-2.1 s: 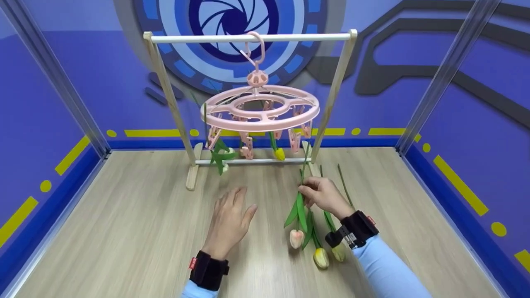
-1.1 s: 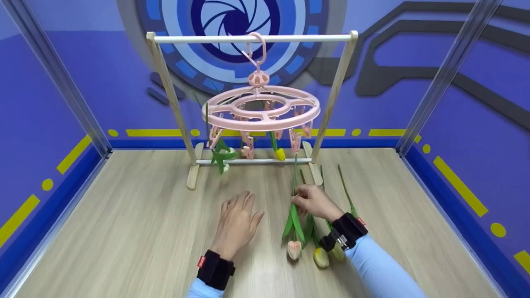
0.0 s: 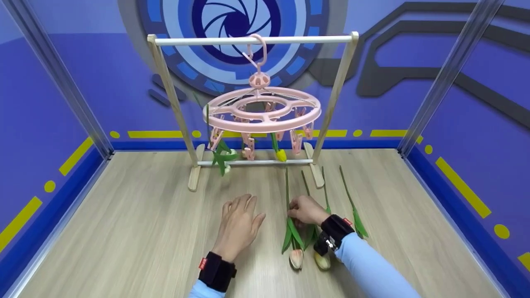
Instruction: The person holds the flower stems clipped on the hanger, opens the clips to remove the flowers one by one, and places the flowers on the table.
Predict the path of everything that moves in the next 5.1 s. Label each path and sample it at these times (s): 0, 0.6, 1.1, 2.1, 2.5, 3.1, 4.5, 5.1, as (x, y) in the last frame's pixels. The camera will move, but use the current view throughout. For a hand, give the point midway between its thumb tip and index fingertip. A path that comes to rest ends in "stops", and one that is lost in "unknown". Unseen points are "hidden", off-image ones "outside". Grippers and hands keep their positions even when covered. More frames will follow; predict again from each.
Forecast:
white tulip with spread leaves: (217, 153) (217, 153) (217, 153) (217, 153) (217, 153) (217, 153) (219, 153) (228, 160)
left hand: (263, 208) (263, 208) (262, 207) (258, 204) (251, 197) (235, 178) (211, 132) (224, 138)
right hand: (292, 215) (290, 217) (288, 216) (293, 215) (295, 208) (292, 195) (271, 174) (267, 175)

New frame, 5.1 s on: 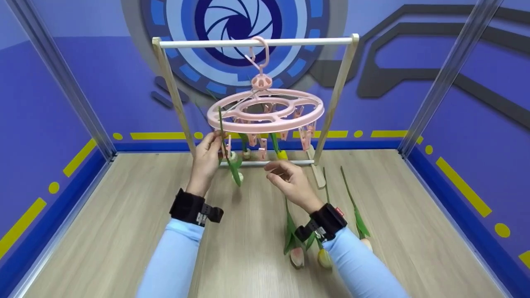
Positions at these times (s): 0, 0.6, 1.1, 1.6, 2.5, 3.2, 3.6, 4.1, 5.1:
white tulip with spread leaves: (230, 161) (241, 166) (255, 170) (260, 174) (260, 174) (262, 176) (262, 179) stops
left hand: (227, 139) (239, 148) (250, 153) (256, 157) (259, 158) (262, 160) (260, 162) stops
right hand: (270, 175) (268, 177) (265, 178) (265, 177) (263, 180) (263, 184) (263, 184) (264, 187) (264, 189)

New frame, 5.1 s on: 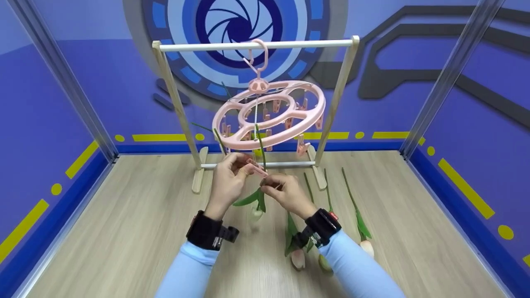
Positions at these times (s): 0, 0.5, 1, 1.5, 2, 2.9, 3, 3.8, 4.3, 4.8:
white tulip with spread leaves: (263, 185) (264, 186) (266, 188) (269, 192) (274, 198) (277, 205) (276, 206) (273, 208) (272, 208) (269, 215)
left hand: (257, 165) (258, 165) (258, 164) (257, 163) (255, 159) (249, 160) (249, 161) (244, 181) (241, 195) (241, 204)
right hand: (264, 191) (266, 192) (268, 194) (270, 198) (275, 204) (279, 209) (278, 208) (276, 208) (276, 209) (273, 213)

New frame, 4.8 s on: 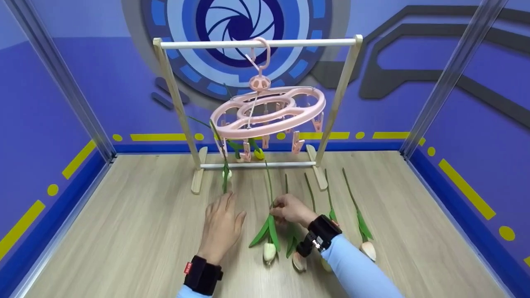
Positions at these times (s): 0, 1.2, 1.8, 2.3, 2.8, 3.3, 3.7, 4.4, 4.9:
left hand: (242, 204) (244, 207) (243, 207) (243, 207) (236, 196) (223, 174) (217, 160) (214, 144) (217, 143)
right hand: (274, 214) (275, 223) (275, 224) (275, 226) (278, 225) (280, 224) (279, 218) (275, 193) (269, 190)

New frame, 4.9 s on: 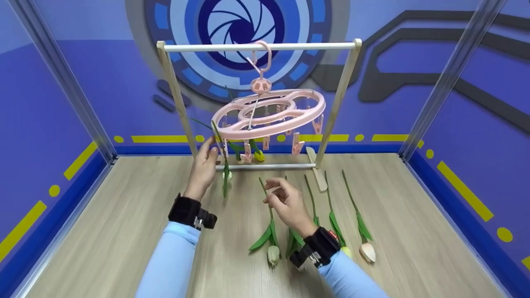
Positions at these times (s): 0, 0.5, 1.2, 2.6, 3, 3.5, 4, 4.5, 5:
white tulip: (226, 163) (231, 165) (244, 171) (268, 185) stops
left hand: (218, 145) (224, 147) (238, 155) (261, 166) (260, 168) (260, 173) stops

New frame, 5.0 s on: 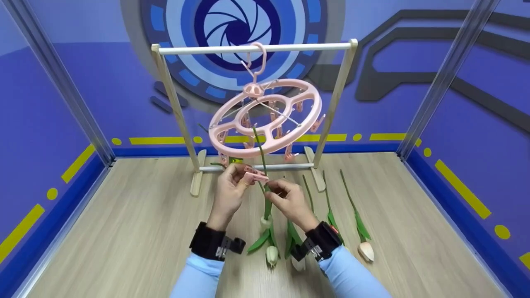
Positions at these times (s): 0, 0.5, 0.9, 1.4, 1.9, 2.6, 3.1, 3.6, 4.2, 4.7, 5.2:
white tulip: (267, 189) (267, 190) (267, 189) (268, 189) (267, 189) (267, 189) (267, 189) (268, 189) (273, 188) (280, 186) (284, 189)
left hand: (255, 174) (254, 175) (254, 174) (253, 174) (251, 174) (251, 173) (248, 171) (244, 166) (236, 166) (231, 180) (226, 192)
right hand: (269, 194) (268, 195) (269, 194) (269, 195) (269, 195) (269, 196) (269, 196) (269, 196) (274, 195) (281, 193) (284, 194)

